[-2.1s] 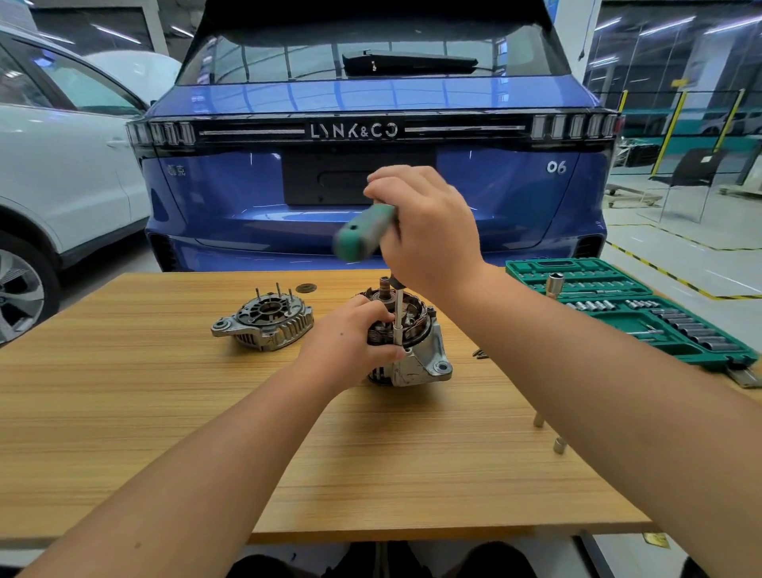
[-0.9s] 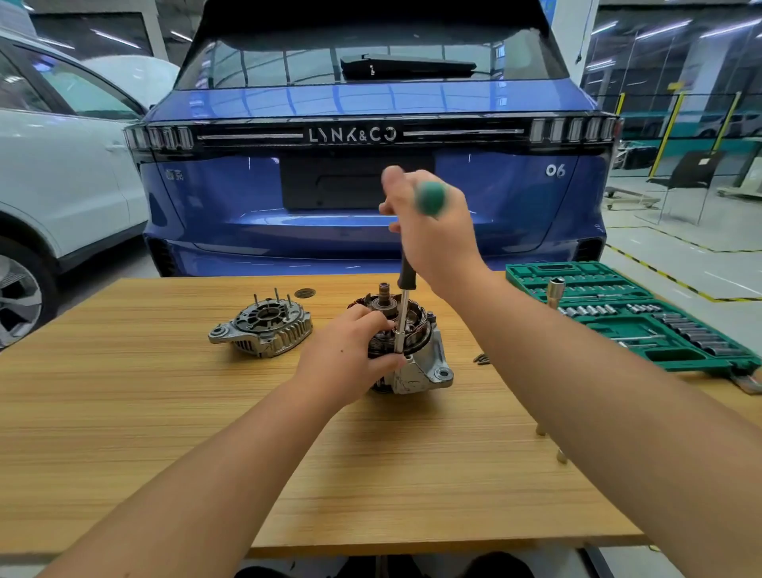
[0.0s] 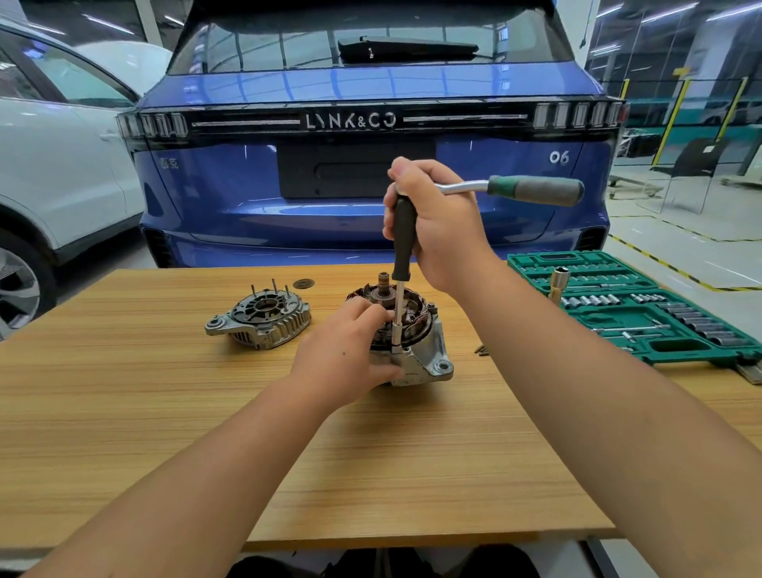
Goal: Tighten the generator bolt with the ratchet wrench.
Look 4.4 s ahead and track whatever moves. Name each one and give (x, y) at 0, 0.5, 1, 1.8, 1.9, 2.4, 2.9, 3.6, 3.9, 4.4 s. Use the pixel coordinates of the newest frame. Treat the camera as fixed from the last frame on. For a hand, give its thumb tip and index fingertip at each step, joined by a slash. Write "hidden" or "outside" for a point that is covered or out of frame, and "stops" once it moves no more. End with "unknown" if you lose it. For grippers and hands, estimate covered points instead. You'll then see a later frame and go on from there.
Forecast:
green-handled ratchet wrench with socket extension: (476, 186) (478, 187) (467, 184) (482, 172) (476, 169) (486, 182) (485, 186) (502, 196) (481, 192) (356, 194)
left hand: (406, 364)/(392, 312) (408, 351)/(391, 312) (414, 348)/(391, 316) stops
right hand: (392, 170)/(389, 187) (389, 185)/(389, 184) (377, 180)/(381, 184) (411, 175)/(415, 193) (408, 176)/(411, 192) (424, 173)/(412, 191) (412, 181)/(406, 185) (434, 181)/(416, 188) (420, 182)/(403, 169) (352, 194)/(361, 182)

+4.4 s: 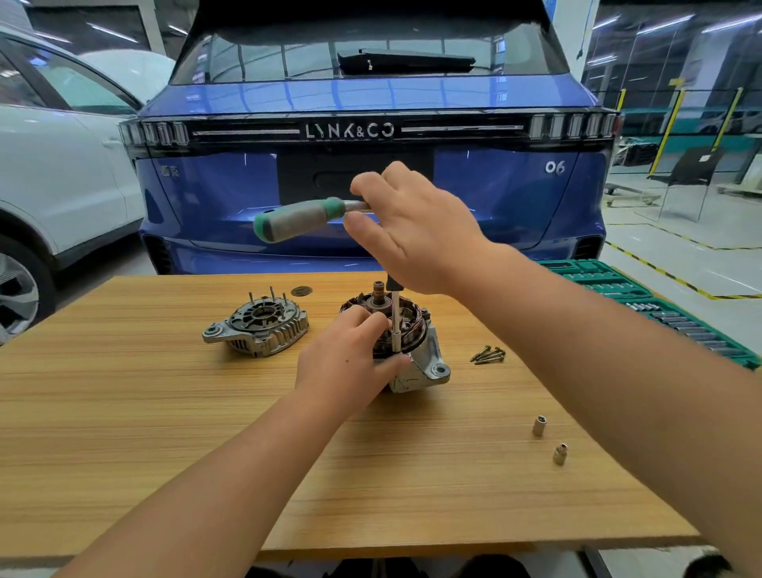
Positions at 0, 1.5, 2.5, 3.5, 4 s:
green-handled ratchet wrench with socket extension: (352, 206) (442, 181) (460, 191) (447, 205) (386, 208)
left hand: (410, 354)/(387, 329) (409, 348)/(404, 316) (411, 340)/(400, 312) stops
right hand: (348, 207)/(357, 194) (408, 173)/(389, 197) (391, 215)/(389, 175) (391, 215)/(392, 180) (397, 194)/(382, 192)

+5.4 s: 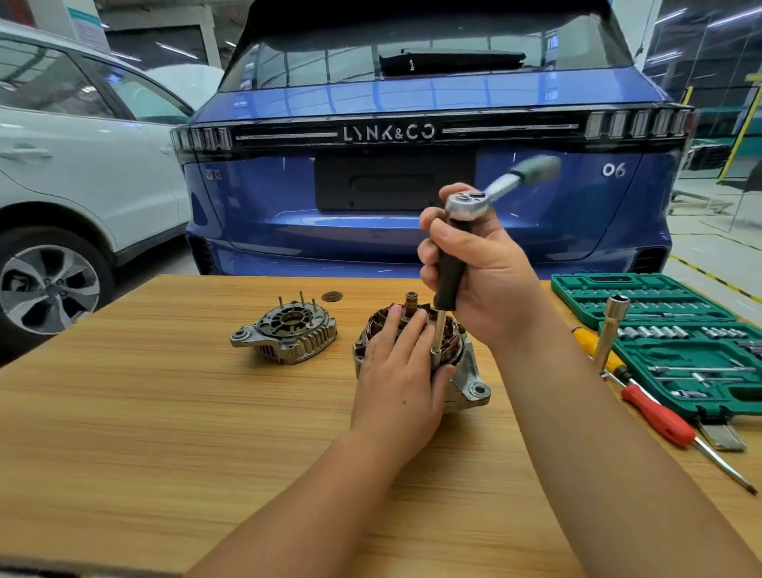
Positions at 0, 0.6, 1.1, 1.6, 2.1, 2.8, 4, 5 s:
green-handled ratchet wrench with socket extension: (497, 191) (440, 250) (517, 195) (455, 232) (482, 182) (466, 226) (409, 191) (491, 236)
left hand: (448, 360)/(427, 318) (450, 365)/(435, 329) (452, 382)/(435, 331) (457, 377)/(443, 328) (461, 369)/(446, 322) (442, 383)/(446, 321) (454, 374)/(455, 326) (453, 374)/(450, 328)
right hand: (427, 228)/(432, 195) (414, 200)/(391, 180) (428, 229)/(428, 180) (443, 206)/(395, 186) (435, 220)/(420, 192) (466, 198)/(408, 183) (437, 186)/(434, 197) (449, 207)/(416, 173)

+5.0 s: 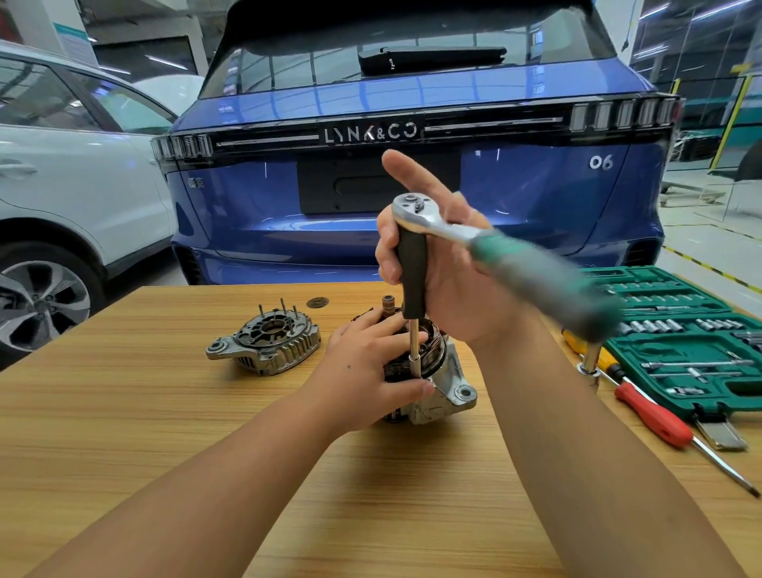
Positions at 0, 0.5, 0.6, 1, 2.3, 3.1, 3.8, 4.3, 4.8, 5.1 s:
green-handled ratchet wrench with socket extension: (455, 232) (481, 188) (462, 208) (461, 219) (401, 177) (460, 219) (460, 209) (468, 179) (474, 212) (407, 180)
left hand: (432, 380)/(429, 331) (436, 384)/(426, 339) (434, 382)/(427, 338) (435, 377)/(420, 334) (436, 372)/(415, 347) stops
right hand: (405, 203)/(375, 169) (393, 222)/(393, 176) (392, 221)/(387, 171) (459, 184)/(382, 172) (407, 192)/(413, 211) (436, 181)/(393, 183) (443, 194)/(393, 167) (395, 210)/(391, 188) (454, 180)/(382, 177) (403, 194)/(404, 211)

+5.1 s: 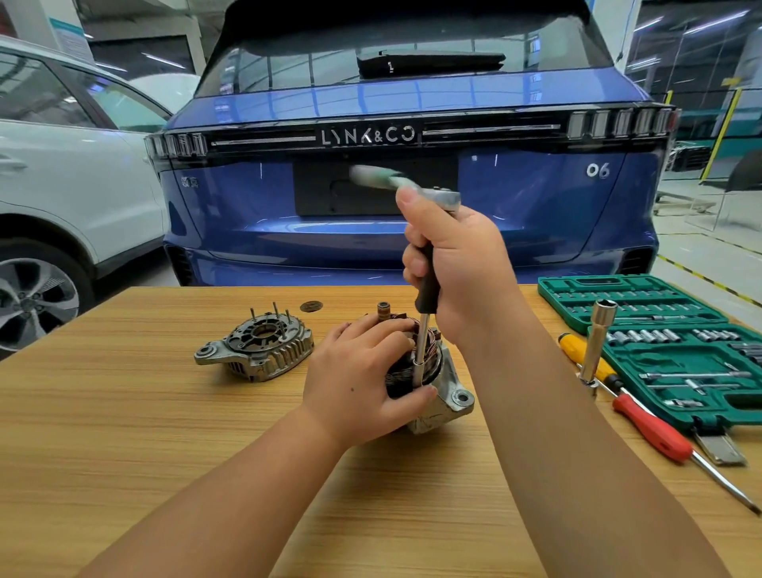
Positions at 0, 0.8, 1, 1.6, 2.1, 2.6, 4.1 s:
green-handled ratchet wrench with socket extension: (405, 184) (442, 216) (448, 188) (446, 215) (485, 199) (452, 221) (487, 198)
right hand: (401, 198)/(402, 215) (424, 182)/(392, 187) (394, 208)/(389, 211) (436, 190)/(387, 172) (390, 221)/(394, 171) (436, 182)/(386, 184) (386, 221)/(387, 174)

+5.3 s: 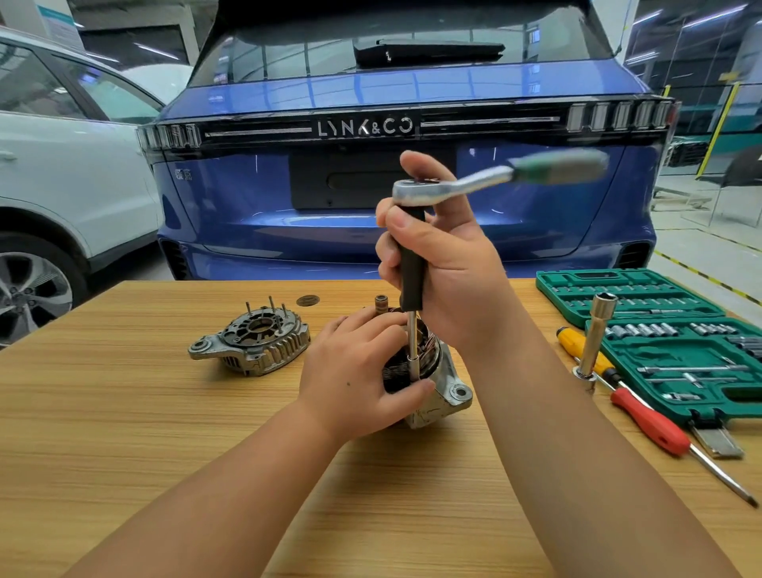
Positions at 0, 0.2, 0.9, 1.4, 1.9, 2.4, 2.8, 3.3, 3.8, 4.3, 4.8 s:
green-handled ratchet wrench with socket extension: (476, 181) (437, 208) (506, 192) (480, 208) (466, 172) (467, 204) (473, 174) (456, 214) (498, 192) (429, 236) (488, 192)
right hand: (386, 219)/(390, 172) (390, 217)/(386, 169) (406, 203)/(402, 163) (461, 172)/(384, 159) (398, 211)/(390, 167) (454, 173)/(383, 164) (398, 212)/(388, 166) (438, 172)/(372, 172) (394, 209)/(395, 161) (393, 194)/(366, 185) (385, 214)/(389, 156)

